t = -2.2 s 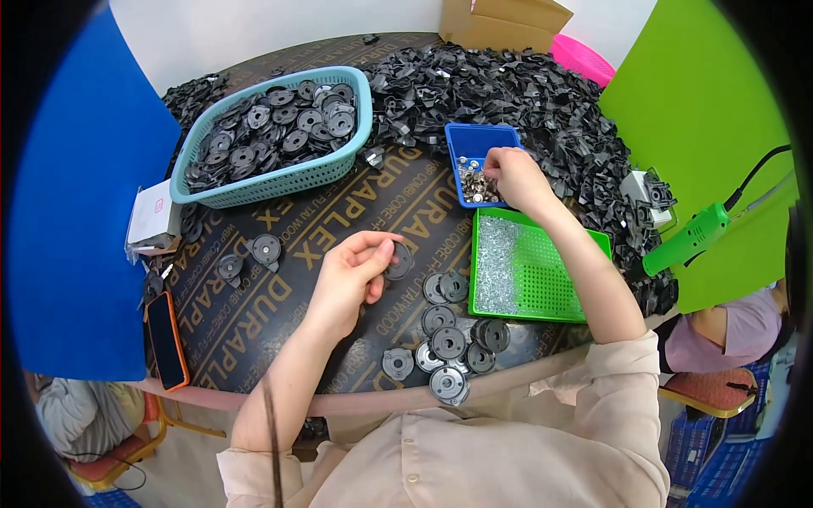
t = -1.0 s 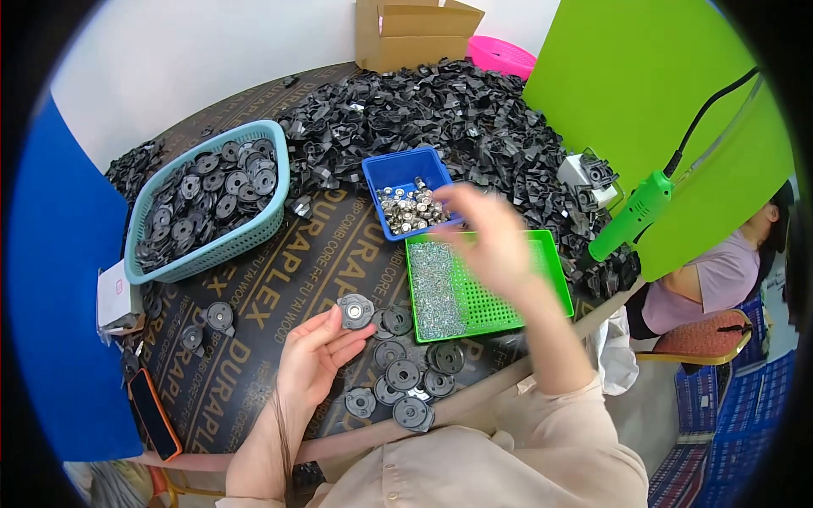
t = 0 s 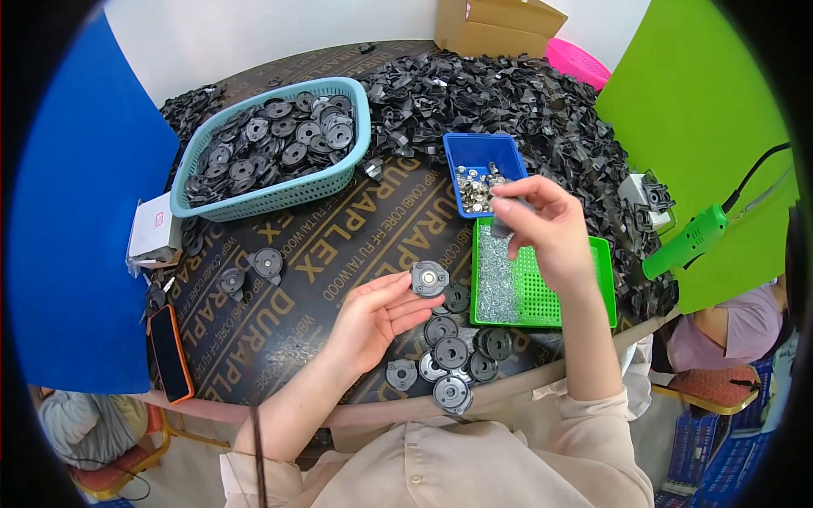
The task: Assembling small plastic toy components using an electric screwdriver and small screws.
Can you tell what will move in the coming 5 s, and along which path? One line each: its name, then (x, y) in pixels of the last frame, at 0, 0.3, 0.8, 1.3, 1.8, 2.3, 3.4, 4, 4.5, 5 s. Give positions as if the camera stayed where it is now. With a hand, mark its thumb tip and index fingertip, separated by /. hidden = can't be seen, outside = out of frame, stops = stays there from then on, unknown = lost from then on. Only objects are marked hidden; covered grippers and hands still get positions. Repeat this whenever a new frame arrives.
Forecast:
dark grey plastic disc: (429, 278) (428, 280) (430, 284) (426, 283) (425, 285) (423, 292) (305, 249) stops
dark grey plastic disc: (401, 373) (401, 373) (401, 373) (401, 373) (401, 373) (401, 373) (401, 373) (425, 264) (451, 283) (449, 283)
black plastic cover with tabs: (506, 218) (454, 249) (433, 282) (430, 282) (426, 279) (422, 287) (306, 254) (306, 254) (306, 254) hidden
left hand: (401, 275)/(420, 275) (405, 275)/(423, 278) (411, 283)/(429, 278) (409, 282)/(424, 278) (417, 296)/(413, 281) (418, 306)/(419, 283) (387, 361)/(381, 322) (426, 258)/(421, 249) (429, 274)/(443, 270) (424, 274)/(440, 271)
right hand: (496, 207)/(492, 191) (458, 259)/(462, 245) (435, 279)/(437, 269) (436, 277)/(435, 270) (443, 286)/(436, 261) (440, 294)/(439, 275) (472, 193)/(466, 184) (484, 176)/(479, 164) (461, 286)/(459, 274) (519, 215)/(518, 207)

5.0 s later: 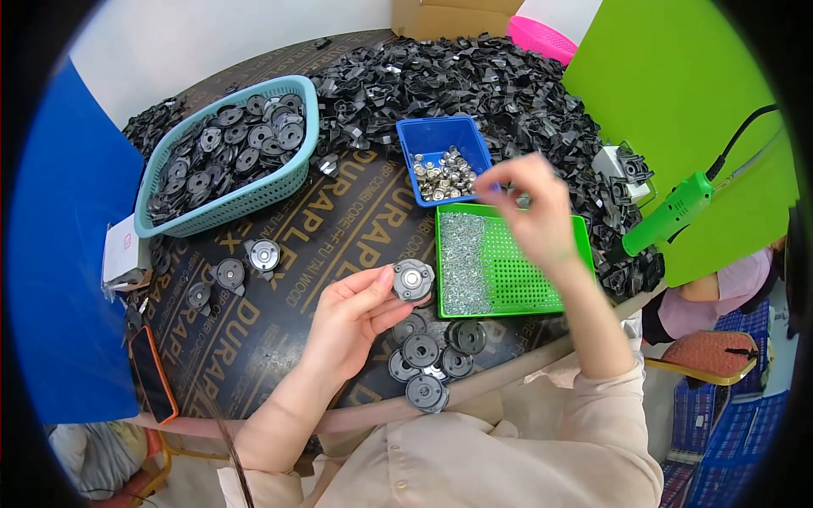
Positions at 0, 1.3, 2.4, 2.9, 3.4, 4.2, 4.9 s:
dark grey plastic disc: (412, 279) (414, 284) hidden (224, 320) stops
dark grey plastic disc: (404, 364) (404, 364) (404, 364) (402, 366) (419, 292) (409, 287) (406, 288)
left hand: (385, 271)/(404, 266) (392, 276)/(410, 271) (233, 336)/(237, 315) (387, 378)/(385, 348) (403, 309)/(411, 292) (381, 282)/(408, 283) (384, 284)/(406, 281)
right hand: (484, 200)/(482, 192) (459, 265)/(461, 254) (440, 185)/(429, 169) (441, 166)/(448, 161) (459, 226)/(459, 215) (426, 304)/(414, 272) (553, 169)/(551, 154)

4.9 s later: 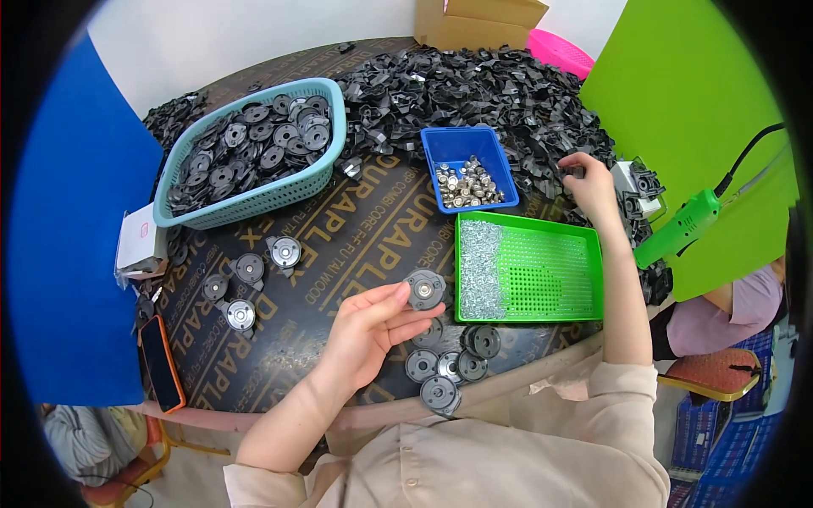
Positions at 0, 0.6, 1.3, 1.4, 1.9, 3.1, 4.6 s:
dark grey plastic disc: (424, 290) (427, 293) (418, 296) (419, 297) (291, 324) (263, 302) (263, 302)
dark grey plastic disc: (438, 392) (438, 392) (438, 392) (438, 392) (438, 392) (400, 300) (403, 276)
black plastic cover with tabs: (570, 171) (463, 277) (422, 291) (424, 292) hidden hidden hidden
left hand: (402, 286)/(422, 283) (402, 286)/(426, 286) (406, 292)/(425, 282) (402, 291)/(422, 284) (297, 344)/(302, 326) (376, 294)/(383, 301) (382, 268)/(400, 269)
right hand: (566, 181)/(564, 166) (472, 280)/(473, 268) (427, 290)/(427, 282) (428, 294)/(427, 285) (481, 196)/(470, 169) (466, 185)/(465, 180) (462, 225)/(470, 212)

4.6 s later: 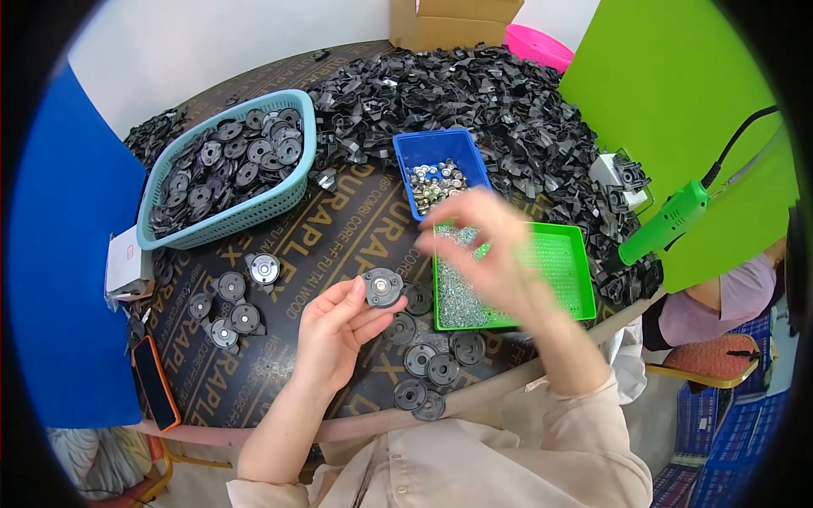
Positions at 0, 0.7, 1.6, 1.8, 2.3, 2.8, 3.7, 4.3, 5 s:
dark grey plastic disc: (381, 287) (404, 290) (392, 298) (384, 306) (232, 364) (225, 367) stops
dark grey plastic disc: (400, 329) (400, 329) (400, 329) (400, 329) (400, 329) (402, 330) (397, 292) (385, 278) (390, 275)
black plastic cover with tabs: hidden (544, 185) (396, 295) (383, 300) hidden hidden hidden hidden hidden
small round metal insert: (381, 286) (405, 290) hidden hidden hidden hidden hidden hidden hidden
left hand: (360, 280)/(380, 279) (374, 281)/(397, 283) (377, 285)/(394, 286) (362, 320)/(364, 304) (232, 398)/(232, 375) (384, 358)/(407, 328) (385, 288)/(386, 279) (362, 268)/(372, 272) (364, 269)/(376, 271)
right hand: (440, 232)/(447, 218) (546, 173)/(554, 170) (405, 291)/(404, 282) (425, 271)/(424, 240) (481, 209)/(481, 187) (434, 202)/(426, 190) (461, 193)/(461, 189) (461, 191)/(459, 182) (458, 182)/(464, 181)

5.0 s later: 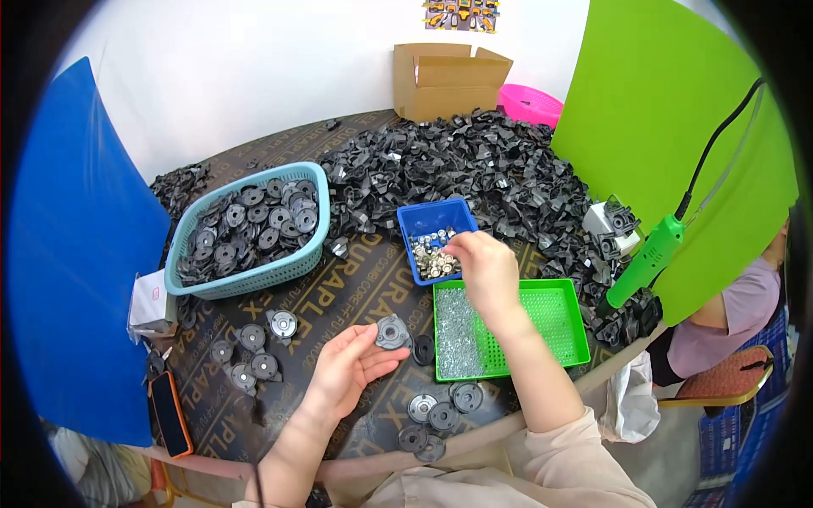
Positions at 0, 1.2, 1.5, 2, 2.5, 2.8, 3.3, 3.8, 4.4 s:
dark grey plastic disc: (391, 333) (385, 339) (387, 344) (391, 349) (382, 335) (385, 331) (370, 323) (386, 335) (387, 339)
black plastic cover with tabs: hidden hidden hidden hidden hidden (525, 222) (447, 275) (435, 298) (395, 331)
small round metal insert: hidden (386, 338) (388, 343) (393, 347) (383, 333) (387, 328) (373, 321) (389, 333) hidden
left hand: (370, 329)/(380, 330) (353, 317)/(374, 319) (360, 322)/(379, 327) (376, 328)/(390, 332) (363, 323)/(381, 325) (365, 322)/(386, 321) (352, 314)/(372, 315) (368, 324)/(386, 326) (375, 333)/(387, 335)
right hand: (451, 250)/(456, 249) (393, 359)/(365, 291) (399, 364)/(359, 285) (417, 365)/(370, 281) (508, 255)/(496, 235) (530, 228)/(516, 217) (451, 303)/(423, 258) (420, 308)/(426, 280) (397, 340)/(398, 325)

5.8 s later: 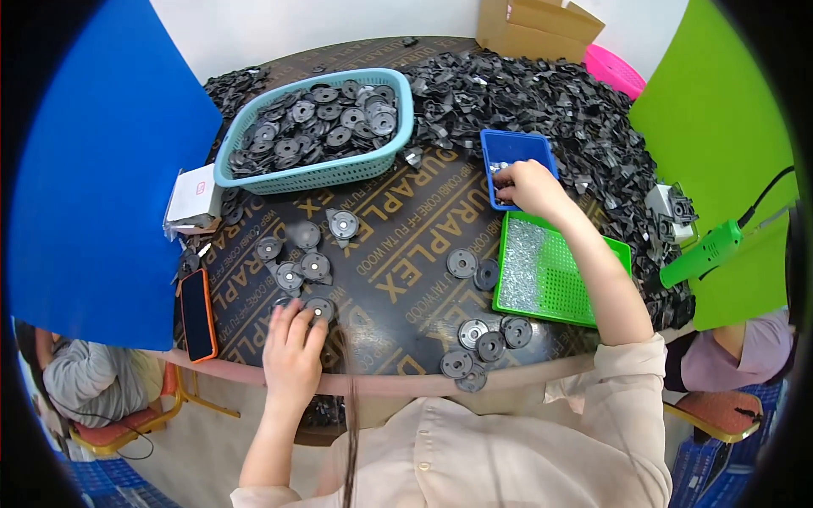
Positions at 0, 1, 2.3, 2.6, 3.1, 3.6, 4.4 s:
dark grey plastic disc: (461, 264) (475, 250) (465, 266) (466, 265) (466, 264) (466, 270) (462, 272)
black plastic cover with tabs: hidden hidden hidden (578, 170) (554, 191) (469, 256) (464, 267)
left hand: (317, 339)/(324, 320) (458, 239)/(469, 241) (448, 256)/(456, 255) (448, 256)/(455, 257) (456, 262)/(455, 256) (446, 257)/(462, 257) (440, 252)/(452, 252)
right hand: (504, 196)/(497, 182) (493, 247)/(485, 231) (569, 185)/(560, 162) (584, 182)/(567, 147) (550, 206)/(548, 189) (461, 270)/(460, 253) (462, 265)/(459, 250)

